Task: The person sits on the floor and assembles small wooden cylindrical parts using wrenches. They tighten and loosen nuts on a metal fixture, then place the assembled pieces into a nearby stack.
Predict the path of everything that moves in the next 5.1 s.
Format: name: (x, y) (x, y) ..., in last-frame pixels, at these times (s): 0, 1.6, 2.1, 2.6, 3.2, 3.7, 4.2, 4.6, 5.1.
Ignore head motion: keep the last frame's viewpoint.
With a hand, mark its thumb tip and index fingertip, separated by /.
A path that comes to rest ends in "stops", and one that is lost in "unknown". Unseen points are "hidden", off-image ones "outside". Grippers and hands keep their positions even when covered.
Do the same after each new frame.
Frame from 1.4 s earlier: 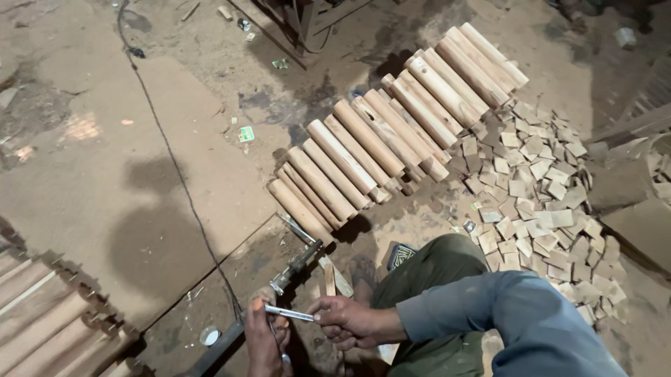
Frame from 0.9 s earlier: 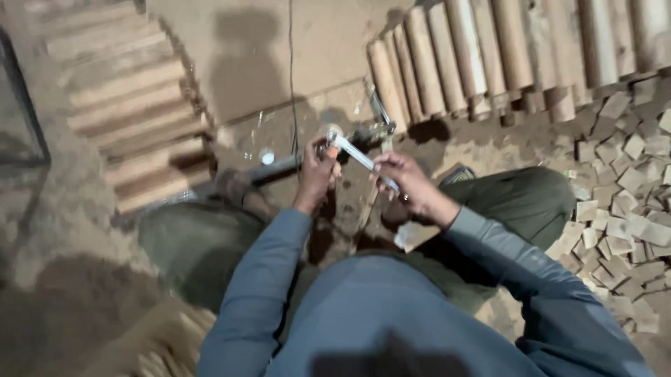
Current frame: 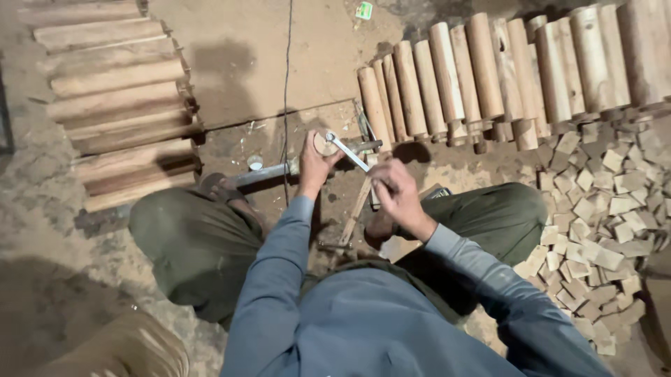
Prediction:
long silver ring wrench: (353, 156) (376, 159) (329, 126) (324, 167) (349, 167) (371, 137) (362, 147) (355, 156) (349, 133)
wooden cylinder with bolt: (325, 145) (336, 150) (331, 151) (338, 144) (335, 150) (335, 153) (334, 147) (334, 143) (331, 162)
small metal nuts: (329, 136) (345, 148) (342, 143) (340, 138) (339, 146) (342, 149) (339, 144) (337, 139) (337, 161)
left hand: (343, 150)/(319, 129) (348, 153)/(330, 136) (349, 157)/(331, 140) (354, 155)/(334, 138) (351, 154)/(330, 137) (351, 157)/(330, 138) (349, 154)/(338, 142) (346, 152)/(327, 136) (348, 163)/(328, 143)
right hand: (376, 181)/(374, 178) (399, 156)/(389, 147) (288, 65)/(286, 62) (278, 216)/(253, 205) (365, 205)/(355, 183) (389, 98)/(378, 83) (241, 83)/(225, 65) (378, 186)/(368, 163) (339, 68)/(326, 60)

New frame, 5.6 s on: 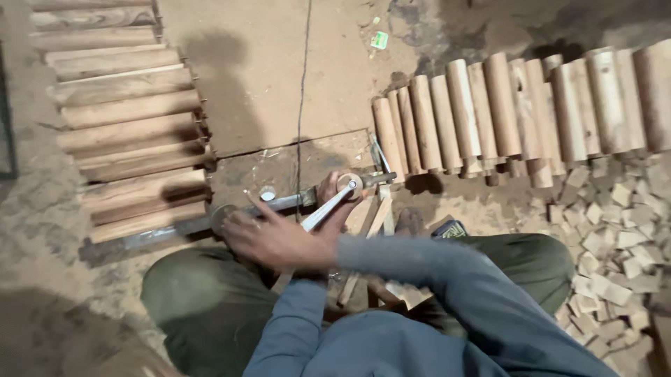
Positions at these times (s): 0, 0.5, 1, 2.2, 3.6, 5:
long silver ring wrench: (327, 207) (390, 204) (348, 168) (393, 181) (371, 206) (336, 277)
wooden cylinder with bolt: (349, 186) (353, 195) (351, 186) (352, 184) (359, 177) (334, 181)
small metal nuts: (352, 184) (362, 190) hidden (367, 178) (365, 173) (339, 179)
left hand: (361, 197)/(342, 179) (365, 202)/(348, 183) (363, 198)/(345, 178) (360, 187)/(342, 172) (370, 189)/(349, 168) (230, 108)/(231, 122)
right hand: (266, 247)/(247, 229) (411, 209)/(401, 184) (294, 111)/(276, 104) (413, 168)/(405, 162) (381, 227)/(376, 241) (346, 263)/(346, 261)

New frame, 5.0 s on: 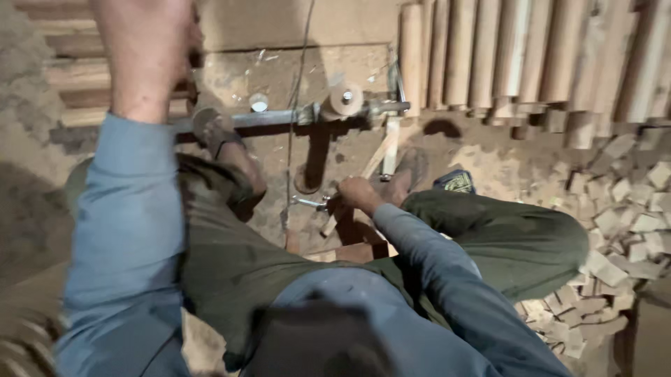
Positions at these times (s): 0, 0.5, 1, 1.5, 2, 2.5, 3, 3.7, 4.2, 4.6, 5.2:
long silver ring wrench: (333, 203) (351, 184) (368, 190) (384, 148) (372, 160) (396, 181) (380, 177) (337, 165) (334, 175) (331, 170) (418, 82)
short silver open-ended wrench: (308, 202) (313, 195) (324, 189) (348, 130) (341, 146) (356, 143) (334, 131) (328, 139) (341, 154) (335, 139) (342, 150)
small metal nuts: (347, 97) (347, 97) (347, 97) (347, 97) (347, 97) (347, 97) (347, 97) (342, 101) (343, 115) (340, 105) (345, 110)
left hand: outside outside (251, 14)/outside (317, 118)/(324, 111) (346, 133)/(353, 126) (363, 158)/(363, 151) (337, 128)/(348, 137) (318, 118)/(327, 136) (329, 125)/(355, 146) (354, 121)/(341, 141) (350, 132)/(344, 147)
right hand: (346, 190)/(346, 188) (330, 198)/(330, 193) (337, 199)/(340, 199) (354, 170)/(361, 172) (346, 176)/(353, 177) (410, 143)/(398, 149) (387, 158)/(382, 145) (342, 143)/(328, 142) (329, 187)/(316, 206) (333, 169)/(324, 194) (430, 101)/(420, 114)

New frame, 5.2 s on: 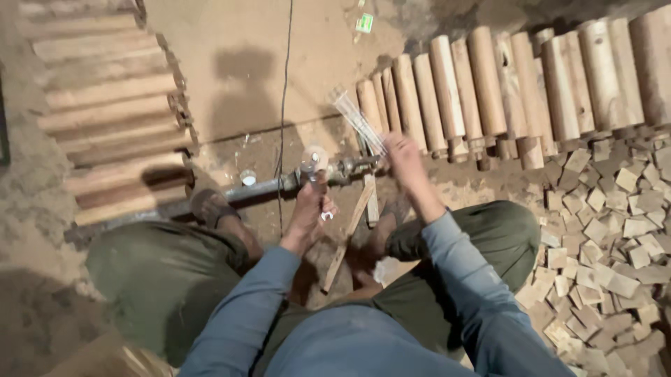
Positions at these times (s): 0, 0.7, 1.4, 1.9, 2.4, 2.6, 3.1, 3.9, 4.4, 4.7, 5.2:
long silver ring wrench: (364, 128) (306, 201) stops
short silver open-ended wrench: (321, 191) (287, 169) (290, 167) (293, 164) (300, 164) (300, 165) (298, 163) (296, 164) (295, 173) stops
left hand: (320, 173)/(322, 186) (293, 157)/(300, 173) (303, 158)/(305, 171) (306, 158)/(309, 172) (309, 158)/(312, 175) (309, 159)/(312, 176) (306, 157)/(311, 171) (305, 157)/(311, 173) (293, 160)/(306, 166) stops
right hand: (377, 139)/(373, 150) (312, 158)/(321, 151) (318, 165)/(316, 156) (321, 164)/(316, 155) (321, 164)/(314, 154) (320, 162)/(316, 152) (319, 161)/(313, 152) (319, 162)/(314, 150) (309, 173)/(307, 161) (317, 160)/(321, 148) (315, 168)/(314, 157)

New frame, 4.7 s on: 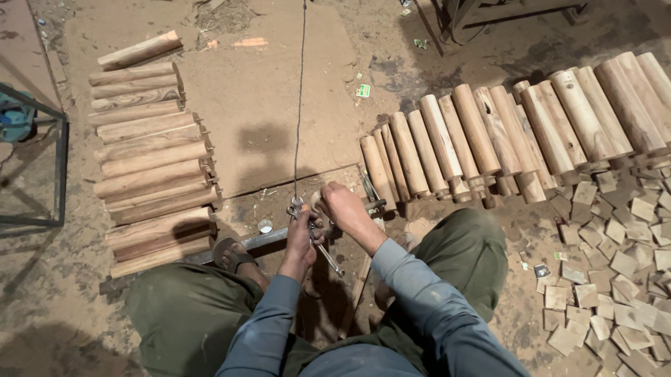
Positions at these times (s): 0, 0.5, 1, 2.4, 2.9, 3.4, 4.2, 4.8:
long silver ring wrench: (317, 244) (317, 244) (318, 247) (317, 248) (317, 251) (296, 235) (326, 203) (327, 189)
short silver open-ended wrench: (304, 217) (305, 218) (307, 220) (306, 221) (306, 225) (292, 216) (327, 196) (330, 182)
thin metal rod: (371, 187) (371, 187) (371, 187) (371, 187) (371, 187) (371, 187) (385, 202) (394, 211)
small metal nuts: hidden hidden hidden (320, 202) (313, 210) (379, 190) hidden hidden
left hand: (307, 209)/(313, 215) (306, 208)/(314, 213) (307, 210)/(316, 214) (306, 215)/(315, 222) (304, 214)/(316, 224) (303, 205)/(304, 220) (334, 185)/(322, 193) (339, 183)/(327, 186)
right hand: (320, 203)/(324, 194) (319, 210)/(318, 201) (320, 209)/(319, 203) (318, 210)/(322, 202) (315, 215)/(311, 207) (377, 184)/(377, 184) (362, 164)/(362, 170) (395, 227)/(399, 227)

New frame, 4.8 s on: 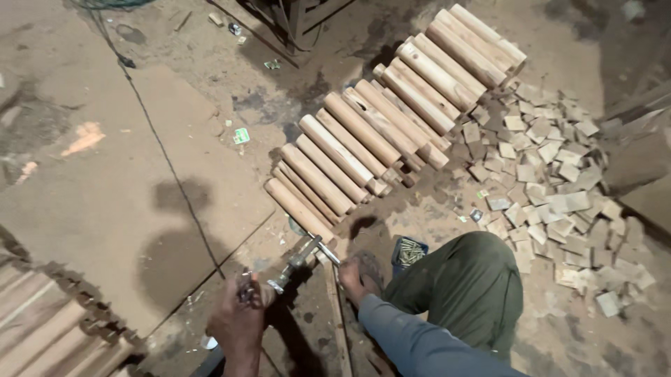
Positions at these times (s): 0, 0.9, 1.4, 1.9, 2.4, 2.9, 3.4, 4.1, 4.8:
long silver ring wrench: (247, 297) hidden hidden (169, 332) (188, 318) (241, 340) outside (130, 363) (113, 363)
short silver open-ended wrench: (247, 287) hidden hidden (177, 315) (191, 301) (275, 321) outside (111, 347) (85, 339)
wooden cylinder with bolt: (262, 297) (262, 297) (262, 297) (262, 297) (263, 318) (175, 339) hidden hidden hidden
wooden cylinder with center hole: (317, 179) (317, 179) (317, 179) (317, 179) (317, 179) (317, 179) (317, 179) (311, 183) (300, 221)
thin metal rod: (325, 249) (308, 237) (312, 229) (335, 266) stops
left hand: (258, 283)/(246, 294) (322, 367)/(319, 362) (326, 369)/(318, 367) (181, 310)/(164, 326) (197, 313)/(190, 314) (268, 325)/(258, 325) (191, 372)/(185, 364) (142, 326)/(141, 342) (118, 312)/(118, 330)
right hand: (335, 263)/(338, 259) (310, 261)/(314, 250) (307, 220)/(310, 221) (347, 247)/(349, 247) (257, 341)/(244, 305) (179, 344)/(159, 317) (152, 349)/(159, 333) (334, 219)/(350, 200) (301, 220)/(314, 202)

